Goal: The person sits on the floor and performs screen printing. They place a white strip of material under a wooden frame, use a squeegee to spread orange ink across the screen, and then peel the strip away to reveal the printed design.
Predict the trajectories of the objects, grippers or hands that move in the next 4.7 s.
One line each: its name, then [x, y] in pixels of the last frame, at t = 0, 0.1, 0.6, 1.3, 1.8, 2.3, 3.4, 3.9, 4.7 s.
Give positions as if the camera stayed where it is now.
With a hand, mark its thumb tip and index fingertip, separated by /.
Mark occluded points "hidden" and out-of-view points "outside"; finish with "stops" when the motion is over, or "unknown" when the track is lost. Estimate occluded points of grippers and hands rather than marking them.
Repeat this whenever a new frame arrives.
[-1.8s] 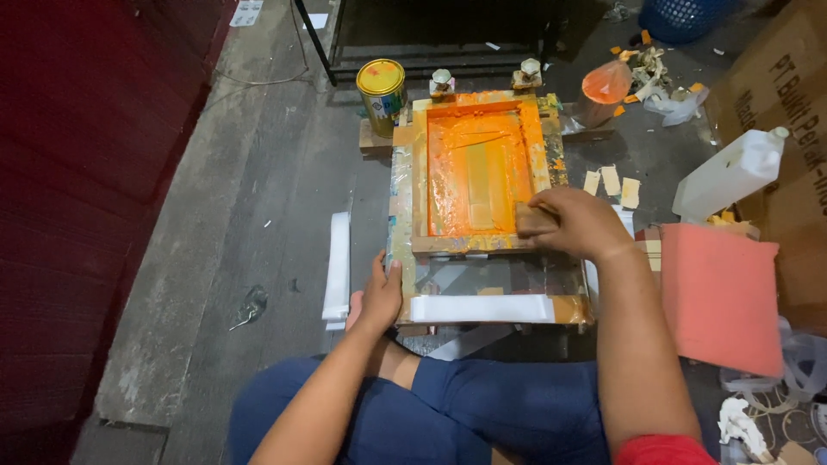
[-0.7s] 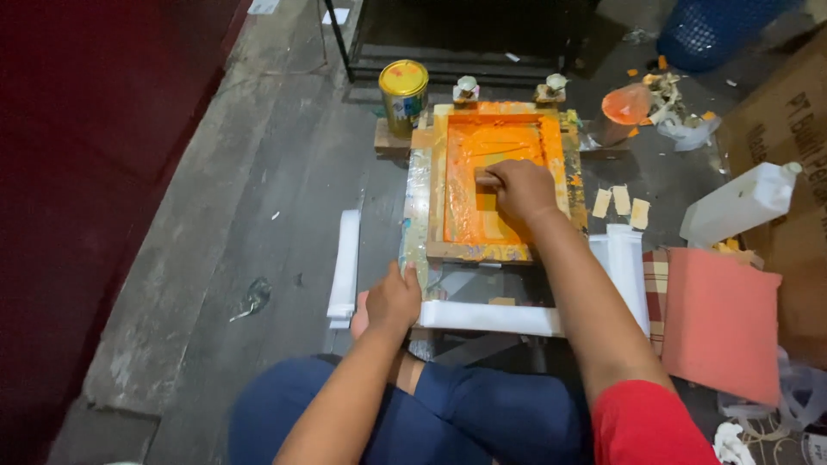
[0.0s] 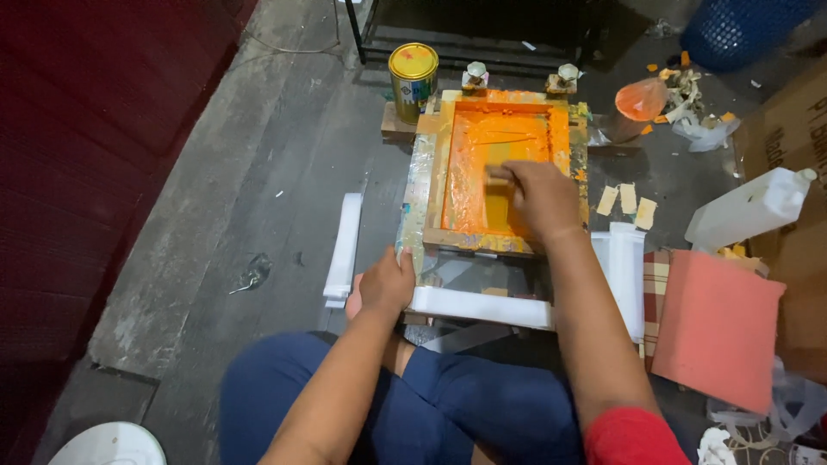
wooden squeegee: [504, 178] [508, 175] [507, 201] [509, 178] [502, 201] [505, 184] [498, 188] [494, 214] [489, 164]
right hand: [518, 184]/[504, 169] [513, 181]/[507, 171] [510, 209]/[503, 201] [519, 184]/[508, 171] [508, 207]/[497, 195] [518, 188]/[505, 173] [500, 192]/[491, 177] [503, 220]/[493, 207] [492, 176]/[485, 169]

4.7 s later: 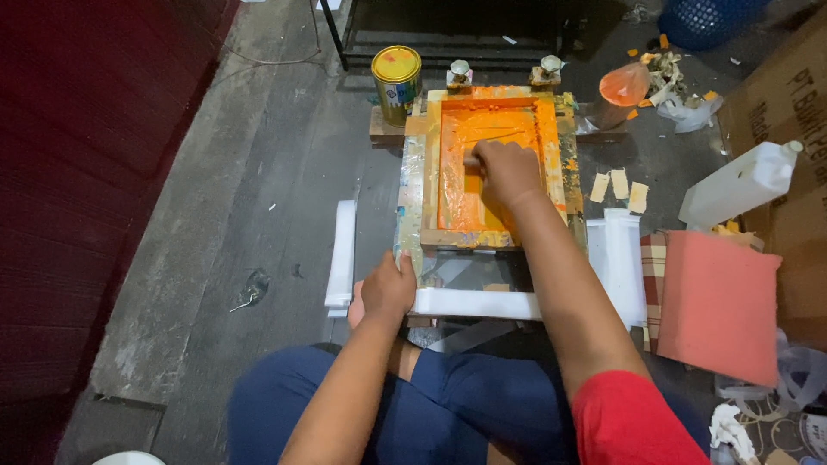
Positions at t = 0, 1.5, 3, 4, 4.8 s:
wooden squeegee: [482, 161] [552, 216] [555, 203] [566, 172] [555, 195]
wooden printing screen with orange ink: [491, 168] [491, 168] [493, 160] [492, 146] [489, 155]
translucent white strip: hidden hidden [490, 250] [479, 237] [453, 310]
left hand: [404, 253]/[400, 269] [409, 252]/[402, 265] [412, 268]/[400, 257] [473, 240]/[465, 246] [453, 354]/[456, 323]
right hand: [486, 174]/[479, 166] [564, 240]/[554, 226] [542, 238]/[552, 213] [551, 215]/[568, 185] [543, 238]/[549, 209]

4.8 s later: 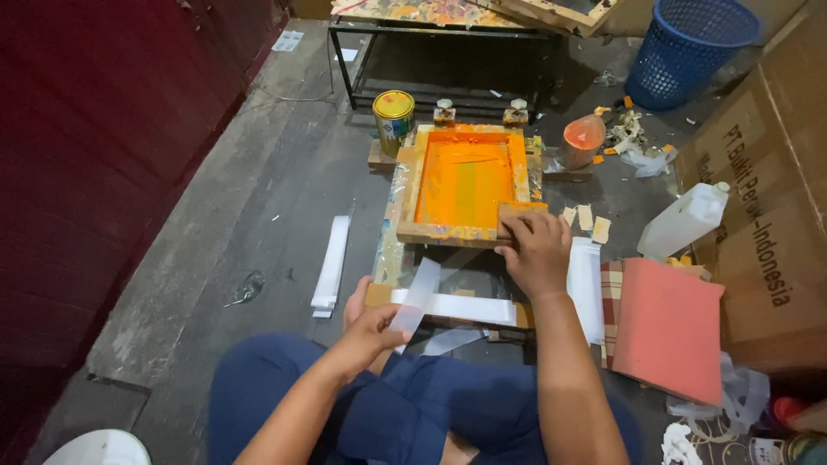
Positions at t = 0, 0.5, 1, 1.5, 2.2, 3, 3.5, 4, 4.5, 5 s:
wooden squeegee: [521, 218] [517, 235] stops
translucent white strip: [416, 298] [382, 304] [349, 285] [315, 258] [322, 258] [322, 258] [313, 260] hidden hidden hidden
left hand: [411, 334]/[417, 310] [378, 350]/[386, 318] [338, 358]/[341, 325] [321, 311]/[318, 298] [306, 295]/[313, 286] [306, 295]/[307, 282] [303, 269]/[298, 264] [396, 321]/[400, 304] [345, 274]/[391, 286] [396, 303]/[403, 314]
right hand: [503, 249]/[506, 223] [473, 262]/[479, 228] [362, 287]/[365, 281] [313, 257]/[315, 256] [326, 257]/[326, 254] [325, 254]/[334, 247] [324, 284]/[325, 271] [468, 326]/[463, 313] [467, 319]/[464, 310] [462, 316]/[463, 305]

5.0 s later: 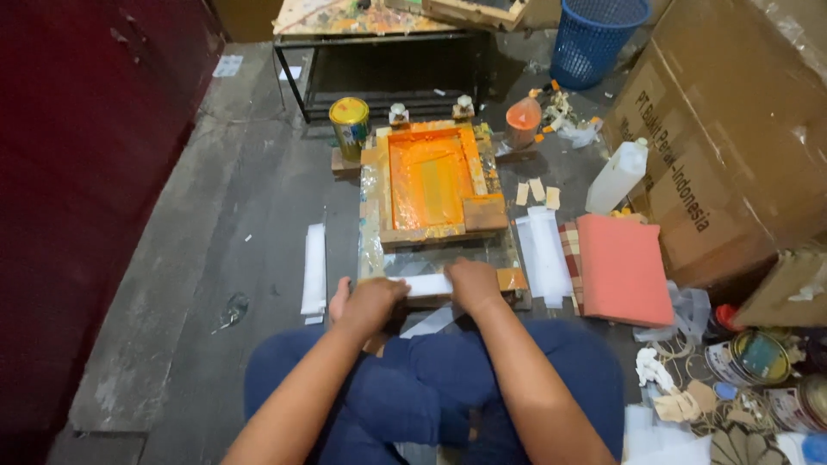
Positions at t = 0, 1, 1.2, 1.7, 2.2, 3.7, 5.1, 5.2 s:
translucent white strip: [424, 284] [420, 283] [422, 283] [423, 270] [413, 277] [438, 256] [449, 251] [446, 263]
left hand: [397, 283]/[404, 293] [404, 295]/[401, 295] [405, 294]/[403, 294] [387, 275]/[393, 272] [384, 262]/[381, 253] [426, 293]/[423, 273] [431, 292]/[425, 293] [427, 280]/[427, 292]
right hand: [453, 290]/[452, 281] [449, 293]/[454, 292] [453, 290]/[455, 295] [460, 271]/[455, 269] [440, 277]/[431, 273] [443, 255]/[443, 253] [461, 243]/[458, 234] [461, 242]/[457, 231]

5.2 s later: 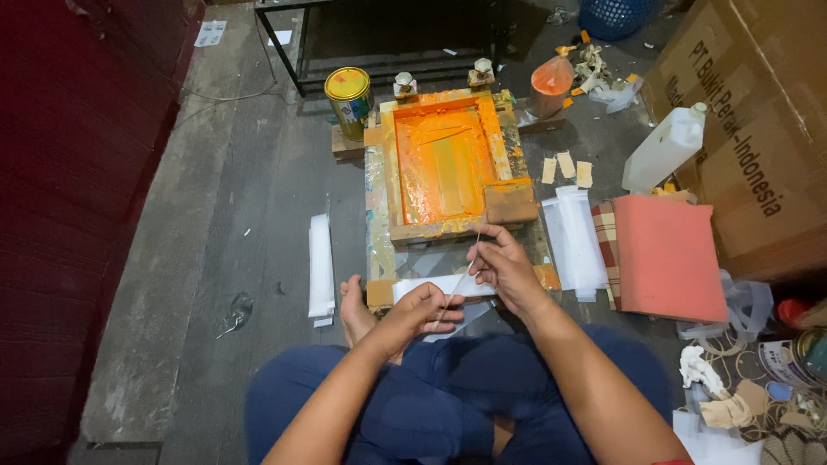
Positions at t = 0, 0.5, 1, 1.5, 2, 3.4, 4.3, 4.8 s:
wooden squeegee: [510, 201] [510, 201] [510, 201] [507, 201] [504, 197] [516, 118] stops
wooden printing screen with orange ink: [447, 165] [447, 165] [447, 165] [446, 166] [445, 161] [444, 116] stops
translucent white strip: [464, 271] [461, 266] [457, 265] [451, 266] [448, 262] [461, 191] [462, 185] [459, 201]
left hand: [442, 294]/[442, 306] [443, 307]/[439, 283] [438, 298]/[438, 287] [433, 298]/[434, 291] [428, 301]/[428, 294] [443, 228]/[435, 220] [449, 217]/[438, 210] [438, 232]/[428, 218]
right hand: [480, 245]/[474, 230] [492, 235]/[478, 227] [481, 242]/[483, 226] [497, 234]/[481, 182] [495, 228]/[488, 202] [494, 157]/[501, 131] stops

